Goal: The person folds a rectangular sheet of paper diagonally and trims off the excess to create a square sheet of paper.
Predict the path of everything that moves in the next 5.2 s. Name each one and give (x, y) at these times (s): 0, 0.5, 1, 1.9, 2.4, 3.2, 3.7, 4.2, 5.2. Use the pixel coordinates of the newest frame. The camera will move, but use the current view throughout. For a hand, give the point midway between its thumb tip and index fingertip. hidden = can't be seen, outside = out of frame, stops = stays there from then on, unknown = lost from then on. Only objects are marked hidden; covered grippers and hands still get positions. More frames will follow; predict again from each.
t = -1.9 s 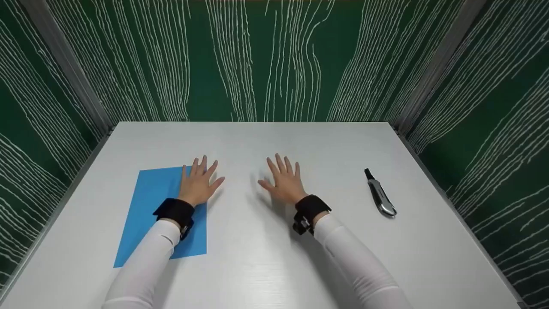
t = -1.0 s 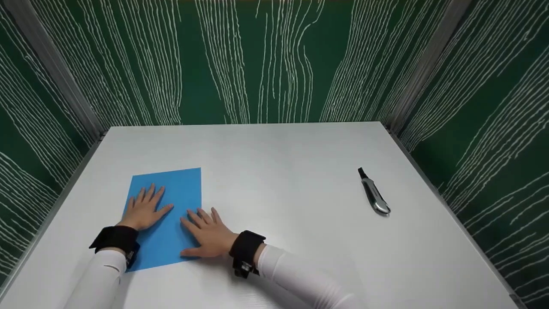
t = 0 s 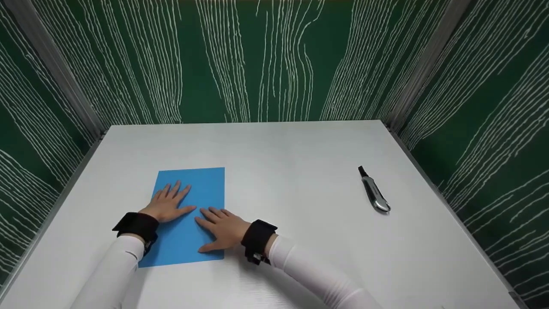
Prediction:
blue sheet of paper: (185, 213) (206, 215) (228, 212) (257, 204) (263, 202) stops
left hand: (203, 195) (215, 201) (232, 202) (262, 196) (271, 212) (272, 216) stops

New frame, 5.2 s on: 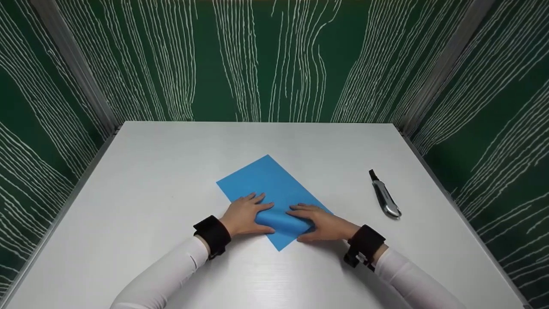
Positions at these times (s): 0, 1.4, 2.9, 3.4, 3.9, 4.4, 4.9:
blue sheet of paper: (272, 200) (270, 195) (262, 194) stops
right hand: (302, 223) (304, 221) (322, 211) (320, 206) (318, 203) stops

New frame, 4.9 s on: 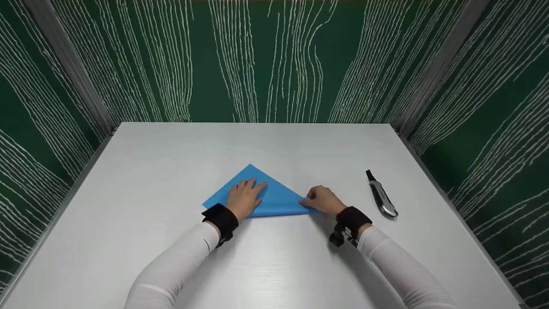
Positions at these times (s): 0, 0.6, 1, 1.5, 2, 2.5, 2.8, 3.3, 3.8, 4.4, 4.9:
left hand: (275, 189) (275, 193) (276, 193) (276, 192) (275, 191) (276, 190) (277, 193) (278, 195) (281, 211) (284, 221) (287, 224)
right hand: (315, 201) (306, 202) (284, 216) stops

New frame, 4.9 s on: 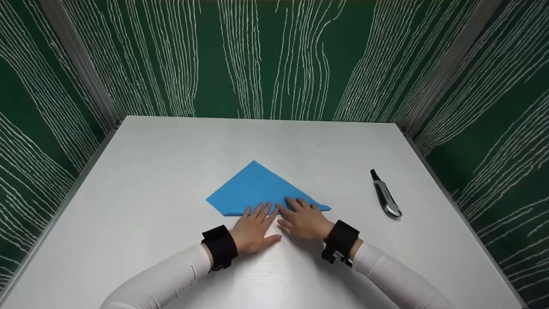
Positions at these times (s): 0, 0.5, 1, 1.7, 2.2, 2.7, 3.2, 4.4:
right hand: (289, 211) (292, 216) (294, 220) (309, 220) (325, 220) (335, 219) (340, 220) (300, 220)

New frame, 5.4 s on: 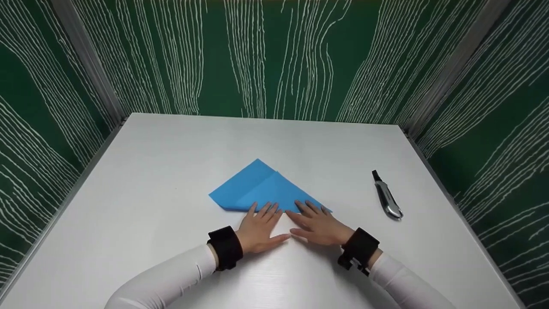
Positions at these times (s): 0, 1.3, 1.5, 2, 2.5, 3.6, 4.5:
blue sheet of paper: (263, 190) (267, 187) (269, 186) (269, 186) (269, 186) (270, 186) (278, 178)
right hand: (301, 218) (301, 217) (301, 215) (301, 216) (301, 216) (299, 217) (288, 209)

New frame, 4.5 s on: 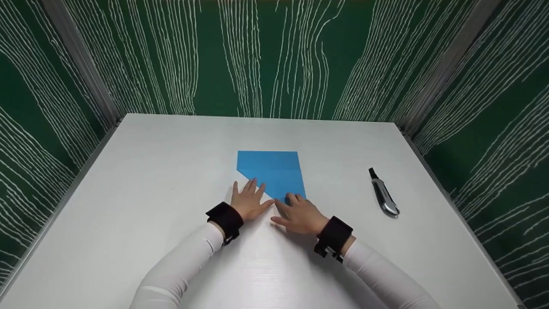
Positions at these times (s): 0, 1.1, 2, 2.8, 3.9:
left hand: (279, 191) (264, 173) stops
right hand: (285, 208) (280, 202) (285, 205) (309, 221) (300, 187)

